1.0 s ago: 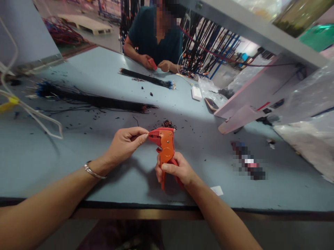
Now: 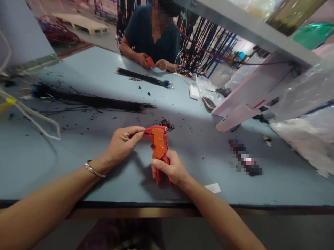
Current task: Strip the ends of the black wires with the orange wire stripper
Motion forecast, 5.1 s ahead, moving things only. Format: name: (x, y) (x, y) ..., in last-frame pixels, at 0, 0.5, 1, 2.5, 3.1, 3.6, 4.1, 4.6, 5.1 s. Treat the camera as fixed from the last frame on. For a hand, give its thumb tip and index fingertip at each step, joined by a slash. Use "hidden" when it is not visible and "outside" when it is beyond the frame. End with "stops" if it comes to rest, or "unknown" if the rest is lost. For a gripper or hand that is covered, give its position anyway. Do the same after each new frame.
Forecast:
orange and red wire stripper: (160, 149) (161, 146) (162, 146) (152, 156) (156, 155) (156, 155) (156, 155) (156, 156) (172, 138)
single thin black wire: (140, 126) (141, 125) (139, 125) (135, 129) (140, 134) (131, 126) (134, 127) (130, 125) (126, 126)
left hand: (146, 132)/(148, 134) (148, 131)/(150, 132) (146, 131)/(148, 133) (147, 138)/(149, 140) (148, 144)/(154, 146) (142, 135)/(147, 136) (143, 137)/(148, 139) (141, 132)/(144, 134) (133, 124)/(136, 125)
right hand: (149, 161)/(155, 170) (153, 158)/(155, 160) (154, 160)/(153, 158) (156, 162)/(158, 151) (163, 145)/(162, 147) (175, 140)/(172, 143) (183, 134)/(179, 127) (161, 175)/(160, 149) (176, 159)/(166, 144)

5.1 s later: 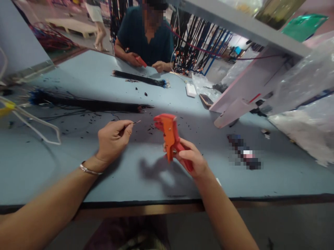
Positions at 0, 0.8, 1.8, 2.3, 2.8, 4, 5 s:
orange and red wire stripper: (170, 137) (163, 142) (156, 144) (155, 145) (155, 145) (156, 143) (169, 138)
single thin black wire: (124, 128) (128, 132) (136, 131) (141, 135) (142, 135) (144, 129) (145, 127)
left hand: (132, 125)/(134, 126) (137, 131)/(139, 134) (146, 140)/(145, 146) (154, 145)/(153, 145) (151, 144)/(151, 147) (156, 143)/(153, 146) (147, 135)/(146, 137)
right hand: (175, 156)/(165, 143) (165, 164)/(152, 144) (159, 161)/(152, 145) (162, 159)/(158, 137) (162, 157)/(157, 138) (161, 152)/(158, 144) (170, 150)/(162, 143)

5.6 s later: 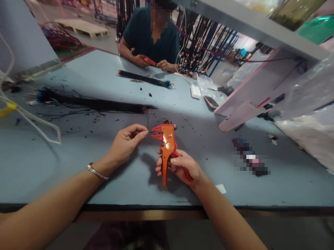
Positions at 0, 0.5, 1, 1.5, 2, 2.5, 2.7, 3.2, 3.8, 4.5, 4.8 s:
right hand: (171, 162)/(160, 154) (170, 160)/(160, 154) (169, 163)/(160, 155) (167, 163)/(160, 155) (164, 164)/(160, 158) (164, 163)/(161, 158) (163, 163)/(160, 159) (163, 163)/(159, 160) (158, 165)/(160, 167) (158, 159)/(162, 163) (162, 158)/(163, 160)

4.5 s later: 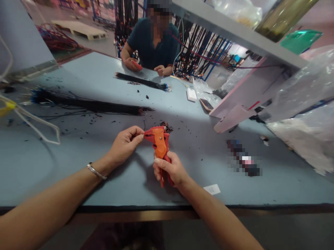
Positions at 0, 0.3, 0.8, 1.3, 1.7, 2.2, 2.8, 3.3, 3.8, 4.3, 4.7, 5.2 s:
orange and red wire stripper: (161, 149) (163, 148) (173, 143) (168, 145) (162, 148) (170, 142) (155, 152) (153, 152) (154, 151) (153, 155) (153, 157) (154, 154)
single thin black wire: (144, 128) (144, 127) (140, 125) (132, 131) (121, 135) (125, 140) (126, 142) (128, 143) (129, 142) stops
left hand: (145, 135)/(143, 139) (146, 135)/(144, 139) (140, 129)/(139, 131) (140, 132)/(141, 134) (143, 138)/(146, 139) (146, 139)/(146, 141) (153, 142)/(151, 142) (153, 141)/(150, 140) (156, 147)/(154, 144) (157, 150)/(154, 146) (156, 150)/(154, 149) (157, 151)/(155, 146)
right hand: (154, 160)/(158, 164) (158, 158)/(159, 161) (167, 157)/(166, 151) (166, 157)/(159, 150) (160, 160)/(154, 153) (163, 156)/(161, 148) (162, 159)/(158, 143) (161, 156)/(160, 141) (161, 155)/(161, 142) (161, 156)/(161, 145) (162, 157)/(159, 148) (163, 157)/(160, 148)

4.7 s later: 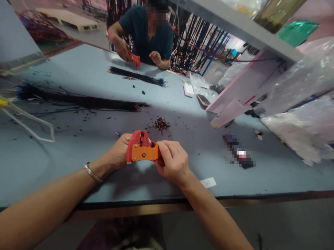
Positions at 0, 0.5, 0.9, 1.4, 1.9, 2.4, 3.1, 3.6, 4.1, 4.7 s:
orange and red wire stripper: (149, 153) (151, 150) (151, 148) (151, 143) (155, 139) (162, 141) (164, 142) (160, 144) stops
single thin black wire: (125, 140) (126, 139) (126, 139) (126, 137) (126, 136) (114, 137) (116, 134) (119, 135) (122, 135) (121, 135)
left hand: (153, 146)/(150, 145) (153, 147)/(151, 142) (153, 145)/(152, 143) (154, 146)/(152, 141) (150, 139)/(149, 140) (142, 132)/(141, 134) (139, 130)/(139, 134) (142, 132)/(141, 135) (145, 132)/(144, 136) (142, 132)/(141, 138)
right hand: (158, 153)/(156, 144) (160, 153)/(156, 145) (160, 153)/(156, 144) (160, 151)/(157, 145) (161, 148)/(161, 141) (164, 149)/(166, 140) (166, 148)/(157, 147) (162, 152)/(154, 150) (162, 154)/(154, 152) (162, 155)/(154, 152)

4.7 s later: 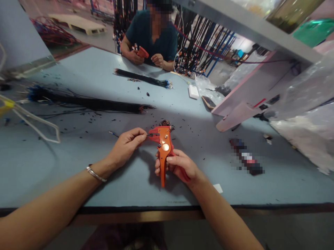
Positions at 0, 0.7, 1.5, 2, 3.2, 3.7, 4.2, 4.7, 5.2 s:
orange and red wire stripper: (165, 148) (166, 150) (166, 151) (164, 152) (163, 150) (174, 145) (160, 152) (156, 153) (152, 157)
single thin black wire: (126, 138) (126, 138) (128, 138) (127, 137) (133, 137) (131, 137) (132, 137) (132, 137) (134, 140)
right hand: (166, 160)/(158, 156) (164, 162)/(161, 160) (162, 164)/(161, 162) (158, 165)/(160, 167) (155, 162)/(160, 166) (168, 157)/(166, 153) (166, 159)/(164, 149) (164, 158)/(161, 147) (159, 160)/(157, 148)

